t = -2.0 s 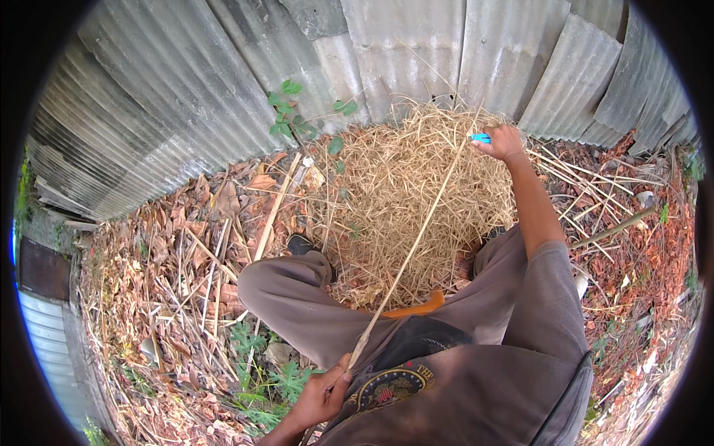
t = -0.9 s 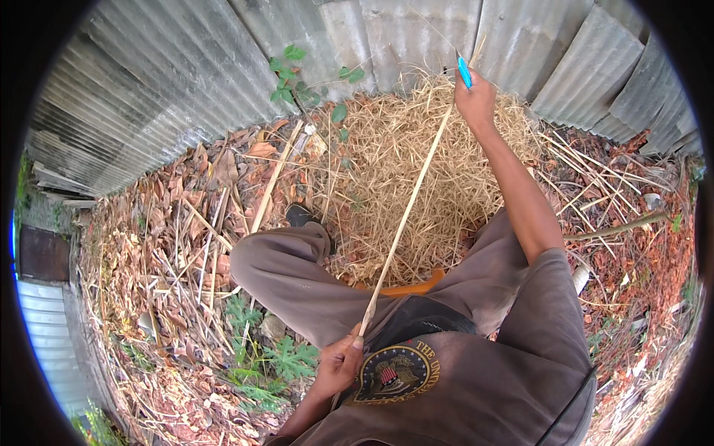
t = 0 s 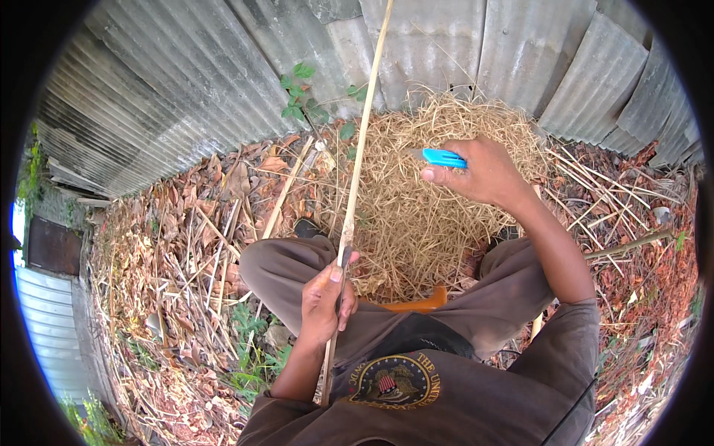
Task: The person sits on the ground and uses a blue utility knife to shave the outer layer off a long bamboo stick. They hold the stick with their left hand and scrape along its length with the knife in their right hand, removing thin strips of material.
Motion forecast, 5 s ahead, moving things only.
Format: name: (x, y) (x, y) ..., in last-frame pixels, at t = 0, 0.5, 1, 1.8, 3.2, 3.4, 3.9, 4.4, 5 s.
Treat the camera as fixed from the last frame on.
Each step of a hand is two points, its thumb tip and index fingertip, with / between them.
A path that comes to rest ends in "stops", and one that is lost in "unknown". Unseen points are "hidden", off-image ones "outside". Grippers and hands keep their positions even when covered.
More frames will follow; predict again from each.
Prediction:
long bamboo stick: (353, 195) (387, 192) (386, 193) (422, 214) (417, 223) (424, 223) (409, 216) (417, 225) (393, 230)
blue utility knife: (444, 158) (424, 141) (413, 169) (476, 101) (476, 111) (484, 109) (450, 150) (468, 116) (470, 119)
left hand: (333, 271)/(353, 255) (356, 277)/(381, 265) (357, 277)/(385, 270) (363, 336)/(389, 336) (350, 363)/(379, 364) (351, 368)/(379, 368) (348, 369)/(379, 373) (353, 375)/(381, 372) (342, 352)/(348, 342)
right hand: (426, 177)/(458, 170) (399, 170)/(437, 166) (396, 190)/(435, 169) (446, 108)/(479, 130) (458, 103)/(480, 130) (463, 109)/(483, 132) (440, 140)/(470, 155) (449, 115)/(476, 133) (457, 120)/(488, 124)

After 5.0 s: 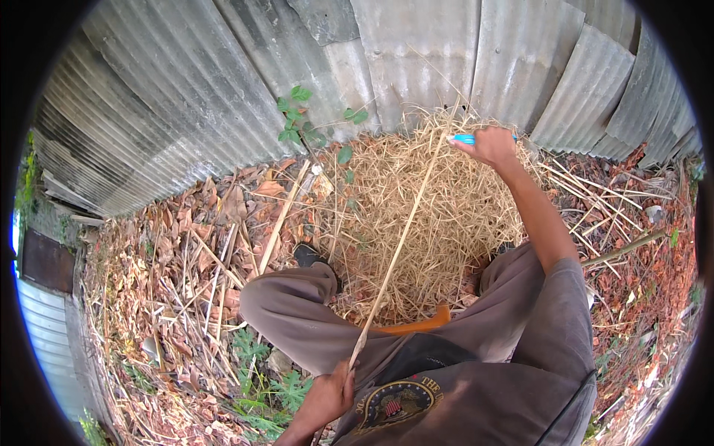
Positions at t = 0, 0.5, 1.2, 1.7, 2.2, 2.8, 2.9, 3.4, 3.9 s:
long bamboo stick: (397, 254) (360, 232) (377, 222) (398, 230) (423, 255) (427, 262) (423, 262) (335, 269) (413, 228)
blue utility knife: (464, 139) (414, 193) (398, 213) (426, 164) (476, 117) (483, 127) (480, 136) (531, 142) (474, 113)
left hand: (354, 377)/(359, 367) (351, 350)/(362, 342) (362, 343)/(379, 329) (370, 367)/(385, 354) (372, 394)/(380, 381) (370, 399)/(374, 378) (363, 397)/(364, 376) (311, 401)/(314, 385) (352, 374)/(364, 365)
right hand: (452, 141)/(482, 143) (401, 204)/(438, 206) (387, 225)/(424, 204) (407, 179)/(442, 171) (452, 120)/(481, 140) (468, 132)/(493, 134) (467, 143)/(492, 140) (512, 132)/(528, 145) (471, 87)/(458, 99)

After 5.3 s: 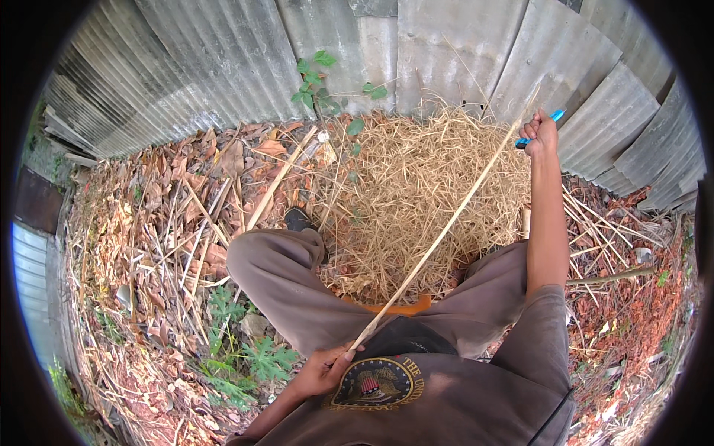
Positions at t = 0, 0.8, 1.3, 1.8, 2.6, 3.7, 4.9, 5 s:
long bamboo stick: (444, 232) (417, 206) (387, 195) (388, 199) (418, 203) (390, 198) (419, 208) (415, 205)
blue utility knife: (540, 128) (509, 108) (409, 219) (404, 224) (462, 132) (422, 183) (472, 122) (463, 134)
left hand: (348, 356)/(357, 350) (342, 340)/(363, 349) (350, 271)/(363, 298) (352, 269)/(360, 301) (359, 317)/(362, 346) (356, 281)/(364, 308) (370, 306)/(372, 327) (368, 302)/(371, 324)
right hand: (549, 110)/(546, 118) (489, 103)/(487, 120) (394, 239)/(430, 216) (388, 249)/(427, 219) (446, 136)/(473, 142) (403, 201)/(441, 193) (449, 122)/(471, 142) (435, 144)/(461, 157)

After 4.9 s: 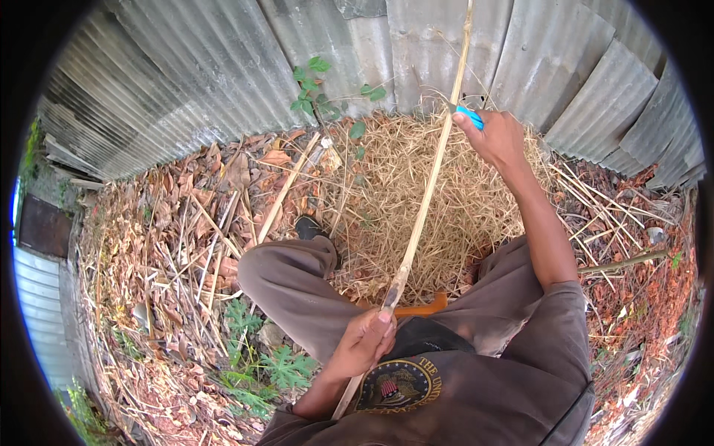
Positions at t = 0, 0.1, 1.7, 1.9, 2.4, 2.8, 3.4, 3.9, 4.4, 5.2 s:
long bamboo stick: (424, 209) (420, 206) (425, 224) (391, 219) (396, 214) (386, 212) (382, 217) (417, 217) (376, 211) (379, 211)
blue utility knife: (470, 117) (462, 129) (489, 123) (424, 192) (425, 178) (409, 203) (400, 228) (465, 112) (404, 215) (399, 228)
left hand: (382, 310)/(385, 331) (379, 307)/(384, 328) (380, 339)/(383, 356) (368, 316)/(375, 332) (371, 304)/(372, 326) (369, 305)/(368, 320) (362, 314)/(362, 328) (377, 318)/(375, 336) (355, 294)/(365, 317) (357, 296)/(366, 321)
right hand: (447, 119)/(472, 137) (435, 142)/(463, 153) (470, 116)/(490, 144) (411, 202)/(448, 199) (402, 204)/(439, 193) (394, 225)/(433, 205) (388, 242)/(427, 223) (435, 123)/(469, 148) (390, 240)/(426, 211) (387, 236)/(425, 219)

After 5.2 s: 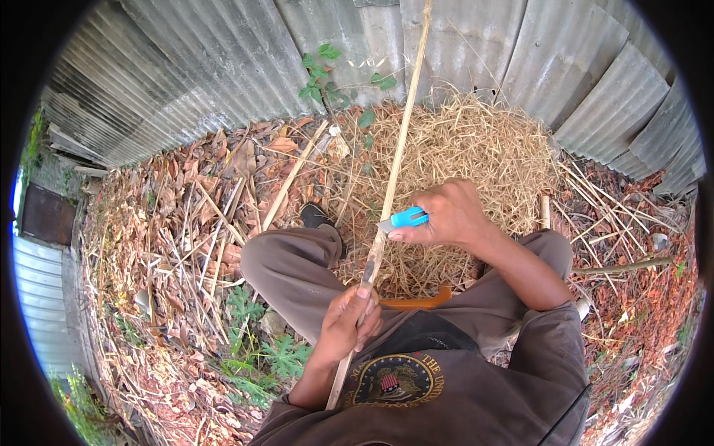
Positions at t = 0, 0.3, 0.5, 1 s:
long bamboo stick: (388, 201) (389, 197) (411, 212) (389, 197)
blue utility knife: (408, 219) (404, 224) (451, 138) (408, 202)
left hand: (363, 288)/(372, 313) (364, 287)/(371, 312) (375, 301)/(376, 328) (371, 286)/(371, 310)
right hand: (396, 227)/(434, 210) (394, 221)/(431, 206) (418, 168)/(453, 175) (394, 223)/(431, 200)

